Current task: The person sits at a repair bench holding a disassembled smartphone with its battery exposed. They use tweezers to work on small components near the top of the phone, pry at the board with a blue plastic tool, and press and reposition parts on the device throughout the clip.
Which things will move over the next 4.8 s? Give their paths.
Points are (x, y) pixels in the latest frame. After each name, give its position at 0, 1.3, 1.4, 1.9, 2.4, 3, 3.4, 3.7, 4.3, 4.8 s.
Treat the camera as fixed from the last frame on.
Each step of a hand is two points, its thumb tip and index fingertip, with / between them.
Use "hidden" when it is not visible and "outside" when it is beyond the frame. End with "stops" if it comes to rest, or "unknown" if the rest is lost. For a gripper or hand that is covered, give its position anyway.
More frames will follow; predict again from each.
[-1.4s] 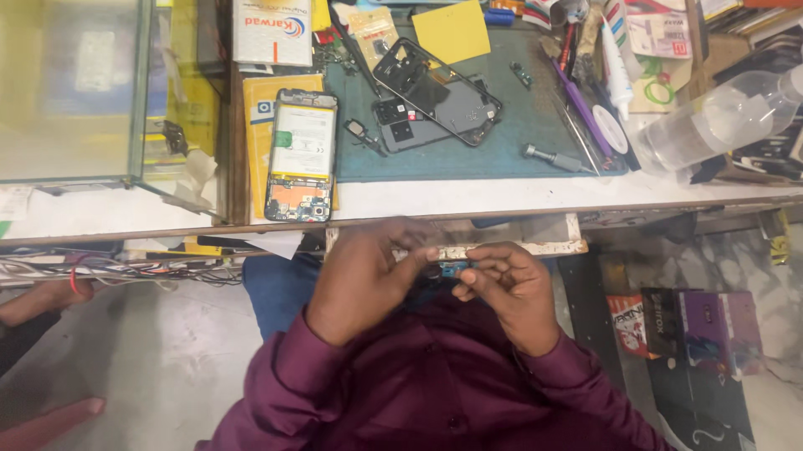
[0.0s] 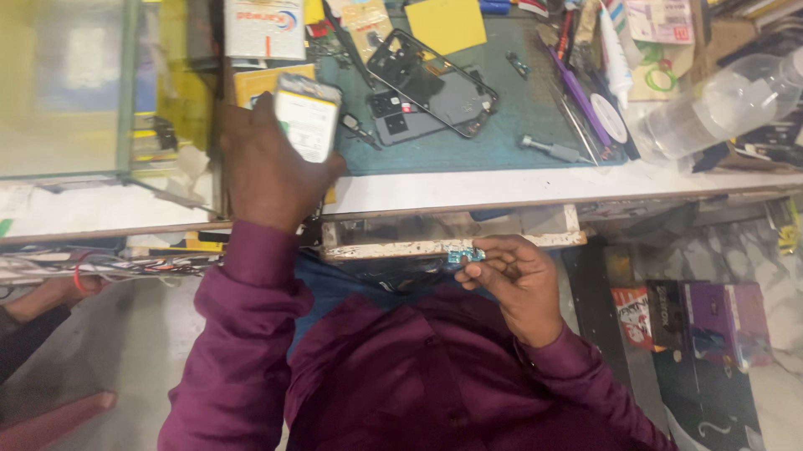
opened smartphone with exposed battery: (305, 132) (424, 293) (426, 294) (438, 297) (441, 299) (440, 299) stops
small blue circuit board: (464, 256) (490, 262) (484, 260) (472, 235) (460, 227) (448, 238) (448, 240) (445, 241) stops
left hand: (332, 154)/(266, 95) (435, 274)/(432, 247) (438, 269)/(436, 246) (445, 271)/(441, 263) (448, 276)/(438, 268) (450, 271)/(439, 266) (449, 272)/(440, 269) (442, 269)/(440, 270) (430, 244)/(434, 268) (422, 241)/(439, 268)
right hand: (474, 267)/(476, 243) (488, 271)/(474, 252) (482, 271)/(466, 248) (487, 243)/(482, 225) (480, 235)/(467, 217) (473, 243)/(466, 230) (473, 243)/(466, 231) (471, 246)/(466, 234) (469, 249)/(465, 233) (467, 258)/(463, 237)

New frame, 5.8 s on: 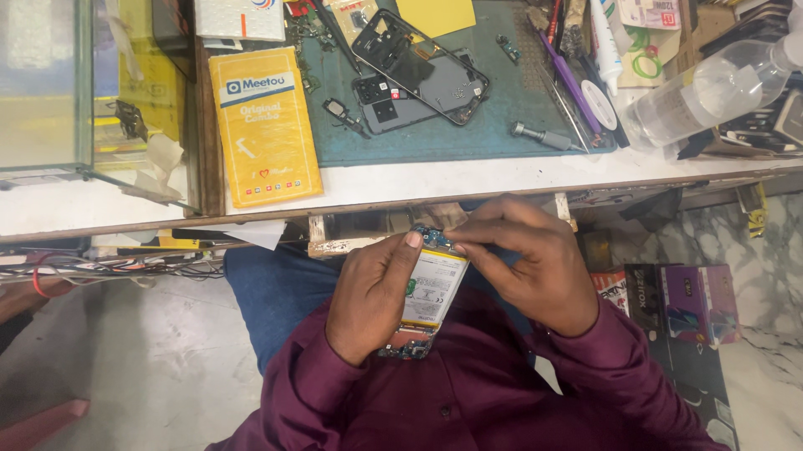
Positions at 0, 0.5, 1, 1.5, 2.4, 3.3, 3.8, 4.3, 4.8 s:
opened smartphone with exposed battery: (428, 293) (427, 294) (430, 296) (437, 301) (441, 310) (427, 295) (427, 295) (425, 303) (428, 304)
small blue circuit board: (435, 238) (432, 239) (438, 249) (442, 263) hidden (430, 248) (430, 247) (420, 286) (424, 282)
left hand: (412, 233)/(433, 259) (409, 234)/(428, 254) (413, 243)/(427, 263) (424, 262)/(415, 275) (433, 267)/(420, 285) (415, 242)/(410, 259) (420, 245)/(415, 259) (414, 279)/(406, 281) (428, 301)/(418, 291)
right hand: (462, 248)/(456, 228) (458, 249)/(453, 230) (463, 255)/(453, 237) (459, 271)/(455, 253) (445, 279)/(444, 270) (448, 259)/(433, 233) (446, 250)/(434, 231) (438, 293)/(428, 265) (435, 306)/(438, 283)

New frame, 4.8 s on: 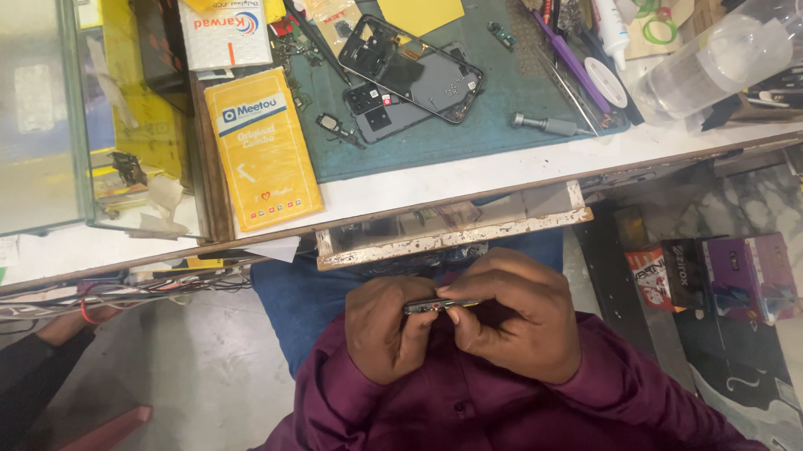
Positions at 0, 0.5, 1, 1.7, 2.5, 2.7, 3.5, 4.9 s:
opened smartphone with exposed battery: (439, 309) (445, 305) (442, 297) (438, 293) (438, 297) (440, 297) (448, 304) (440, 291)
small blue circuit board: (434, 287) (437, 284) (440, 254) (438, 247) (432, 252) (438, 255) (448, 271) (440, 247)
left hand: (438, 306)/(430, 296) (421, 287)/(441, 274) (415, 252)/(427, 265) (416, 247)/(437, 252) (413, 246)/(431, 258) (419, 247)/(427, 261) (436, 266)/(437, 270) (426, 244)/(427, 254)
right hand: (447, 311)/(447, 287) (465, 284)/(456, 263) (469, 260)/(464, 241) (463, 250)/(464, 238) (460, 262)/(453, 246) (464, 258)/(460, 240) (472, 276)/(460, 254) (462, 255)/(464, 242)

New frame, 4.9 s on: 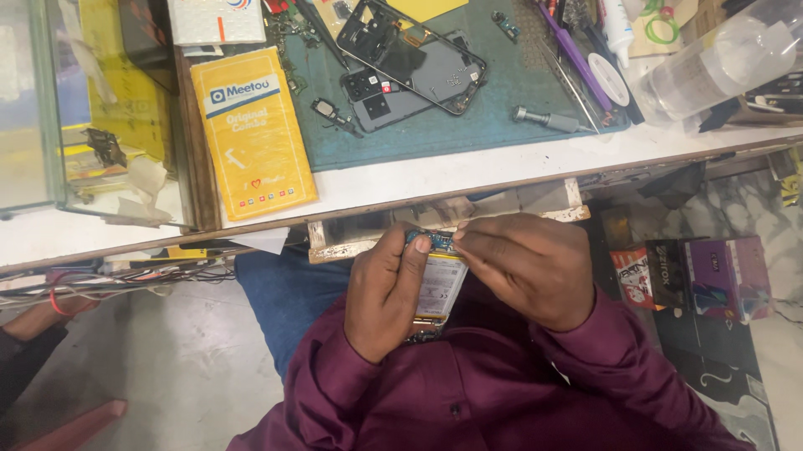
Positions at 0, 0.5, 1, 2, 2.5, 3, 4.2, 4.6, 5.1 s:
opened smartphone with exposed battery: (437, 287) (437, 291) (438, 293) (433, 288) (434, 288) (441, 290) (433, 289) (407, 267) (471, 249)
small blue circuit board: (438, 242) (437, 249) (435, 252) (430, 245) (430, 245) (431, 249) (424, 243) (394, 236) (477, 190)
left hand: (423, 239)/(424, 249) (425, 243)/(425, 256) (427, 247)/(423, 253) (417, 245)/(431, 242) (419, 246)/(427, 246) (427, 252)/(420, 264) (425, 257)/(417, 250) (392, 258)/(380, 221) (159, 294)/(167, 296)
right hand: (460, 251)/(463, 237) (472, 263)/(459, 245) (457, 255)/(458, 236) (452, 248)/(448, 229) (451, 251)/(444, 233) (448, 263)/(449, 239) (440, 256)/(442, 233) (421, 244)/(409, 227) (492, 198)/(476, 188)

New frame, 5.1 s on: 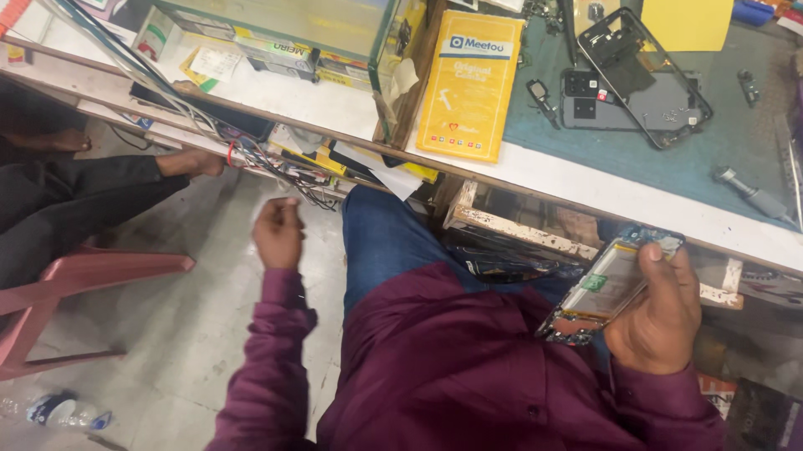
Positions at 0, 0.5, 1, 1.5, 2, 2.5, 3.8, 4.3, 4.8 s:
opened smartphone with exposed battery: (605, 287) (623, 308) (625, 310) (624, 306) (611, 306) (579, 308) (577, 296) (552, 275) (538, 273)
small blue circuit board: (642, 236) (664, 260) (665, 265) (661, 262) (641, 260) (607, 261) (589, 241) (572, 216) (560, 216)
blue charging cable: hidden hidden hidden hidden (316, 222) (323, 278) (401, 249) (385, 271) (386, 268)
left hand: (298, 192)/(301, 197) (299, 183)/(296, 180) (300, 187)/(297, 172) (312, 173)/(300, 172) (289, 176)/(305, 190) (356, 302)/(356, 304) (403, 264)/(396, 267) (490, 307)/(496, 299) (493, 299)/(497, 295)
right hand: (657, 250)/(641, 233) (674, 271)/(661, 251) (673, 279)/(663, 262) (670, 278)/(654, 269) (650, 275)/(641, 259) (617, 275)/(608, 264) (604, 260)/(592, 245) (575, 242)/(565, 229) (560, 245)/(555, 229)

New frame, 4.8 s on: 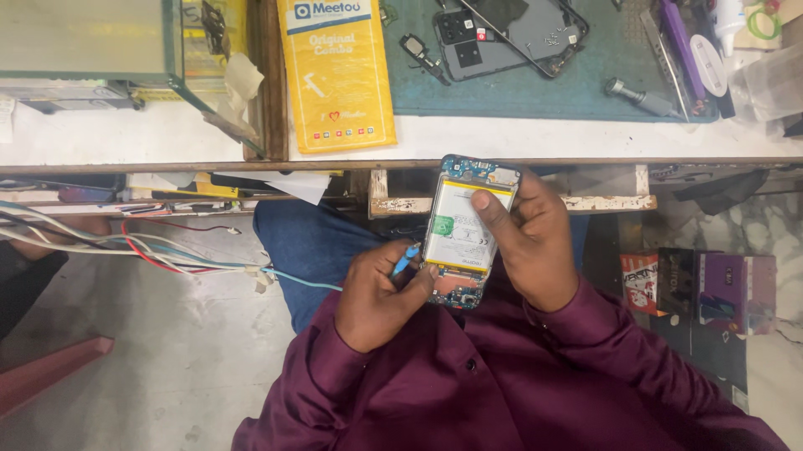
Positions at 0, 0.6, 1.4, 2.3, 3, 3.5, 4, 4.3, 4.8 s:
opened smartphone with exposed battery: (467, 232) (466, 244) (469, 270) (469, 281) (463, 287) (472, 268) (467, 282) (451, 286) (450, 271)
small blue circuit board: (469, 168) (462, 193) (444, 273) (448, 292) (440, 297) (439, 269) (409, 271) (394, 274) (398, 253)
blue charging cable: (311, 283) (317, 281) (299, 277) (298, 275) (298, 278) (377, 247) (323, 246) (307, 248) (309, 231)
left hand: (432, 272)/(435, 267) (439, 287)/(431, 283) (397, 266)/(404, 240) (416, 289)/(423, 277) (415, 293)/(423, 284) (393, 286)/(373, 255) (408, 311)/(363, 277) (401, 308)/(371, 274) (399, 300)/(343, 261)
right hand: (478, 198)/(469, 182) (479, 208)/(465, 196) (461, 271)/(462, 259) (462, 290)/(466, 281) (455, 295)/(457, 285) (452, 269)/(448, 250) (415, 260)/(409, 268) (401, 264)/(390, 270) (410, 243)/(401, 248)

